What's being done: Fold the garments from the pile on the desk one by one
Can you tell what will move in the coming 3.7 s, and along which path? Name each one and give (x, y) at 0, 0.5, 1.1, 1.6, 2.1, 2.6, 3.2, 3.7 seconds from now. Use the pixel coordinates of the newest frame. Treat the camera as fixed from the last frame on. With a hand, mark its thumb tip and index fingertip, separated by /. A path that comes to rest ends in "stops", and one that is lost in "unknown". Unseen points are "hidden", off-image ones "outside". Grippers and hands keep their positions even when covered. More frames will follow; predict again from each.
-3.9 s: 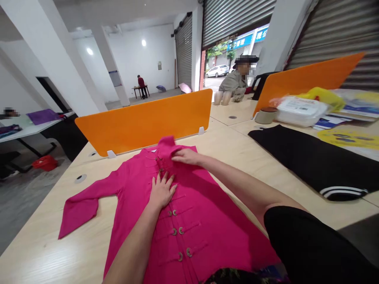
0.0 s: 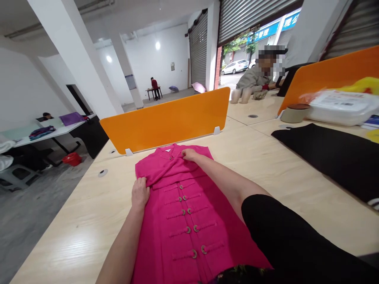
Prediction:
left hand: (145, 185)/(147, 182) (146, 187)/(147, 183) (137, 192)/(141, 190) (139, 172)/(142, 170) (142, 169)/(143, 169) (151, 177)/(149, 169) (153, 183)/(151, 174) (153, 177)/(150, 170)
right hand: (180, 156)/(183, 156) (200, 161)/(197, 163) (188, 167)/(185, 164) (192, 155)/(189, 155) (192, 155)/(191, 150) (188, 164)/(188, 158) (197, 170)/(197, 161) (195, 164)/(196, 157)

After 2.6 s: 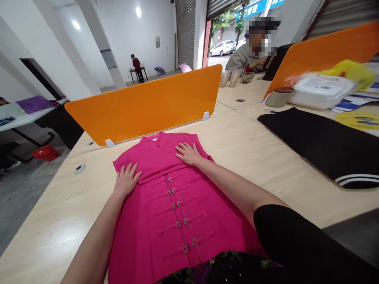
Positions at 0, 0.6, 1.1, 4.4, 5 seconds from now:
magenta buttoned shirt: (176, 201) (176, 208) (176, 208) (166, 177) (169, 197)
right hand: (176, 154)/(175, 148) (185, 160)/(185, 150) (183, 154)/(184, 146) (196, 145)/(193, 145) (216, 201)/(205, 198)

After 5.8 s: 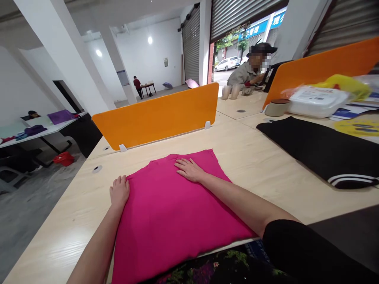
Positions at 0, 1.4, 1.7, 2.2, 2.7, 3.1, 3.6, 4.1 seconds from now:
magenta buttoned shirt: (173, 211) (180, 210) (180, 208) (149, 220) (155, 217) (166, 209) (176, 221) outside
left hand: (127, 181)/(126, 176) (162, 195)/(160, 184) (164, 208)/(159, 192) (152, 229)/(151, 214) unknown
right hand: (177, 171)/(174, 165) (217, 177)/(219, 181) (213, 181)/(208, 174) (130, 199)/(129, 188) (173, 201)/(176, 204) (184, 202)/(177, 191) unknown

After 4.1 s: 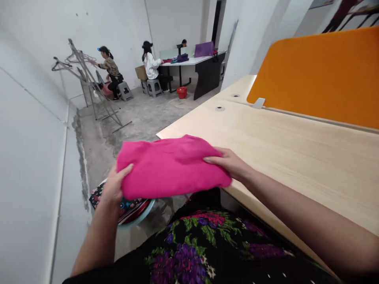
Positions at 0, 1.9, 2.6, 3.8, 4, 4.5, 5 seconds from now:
left hand: (135, 166)/(132, 158) (358, 182)/(349, 182) (356, 168)/(347, 160) (318, 221)/(343, 216) (297, 181)/(298, 184) (292, 171)/(310, 169) (282, 197)/(291, 200)

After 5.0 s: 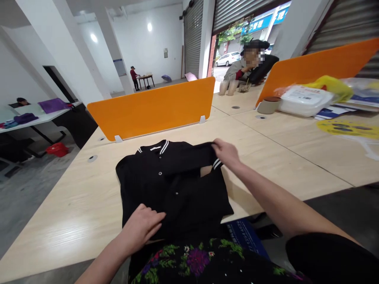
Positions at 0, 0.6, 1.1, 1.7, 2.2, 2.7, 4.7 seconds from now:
black jacket with white-striped trim: (169, 193) (149, 209) (150, 211) (139, 205) (141, 205) (143, 205) (154, 191)
left hand: (158, 222)/(165, 215) (119, 200)/(118, 189) (145, 169)/(150, 164) (99, 177)/(99, 178) (123, 167)/(119, 161) (70, 174)/(67, 172) unknown
right hand: (213, 146)/(211, 147) (216, 149)/(216, 152) (171, 203)/(159, 183) (219, 144)/(215, 145) (182, 164)/(177, 165) (213, 153)/(216, 148) (196, 158)/(196, 161)

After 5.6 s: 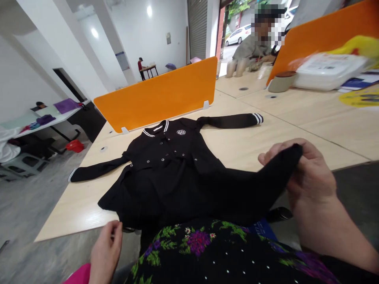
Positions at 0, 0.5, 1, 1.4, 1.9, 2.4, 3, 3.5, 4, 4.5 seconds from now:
left hand: (121, 224)/(119, 226) (117, 190)/(115, 192) (132, 215)/(136, 215) (151, 168)/(150, 160) (145, 150)/(144, 144) (170, 188)/(162, 185) (161, 216)/(163, 215) (170, 213)/(170, 218) (177, 210)/(177, 190) (168, 185)/(168, 173)
right hand: (288, 150)/(289, 152) (212, 214)/(212, 220) unknown

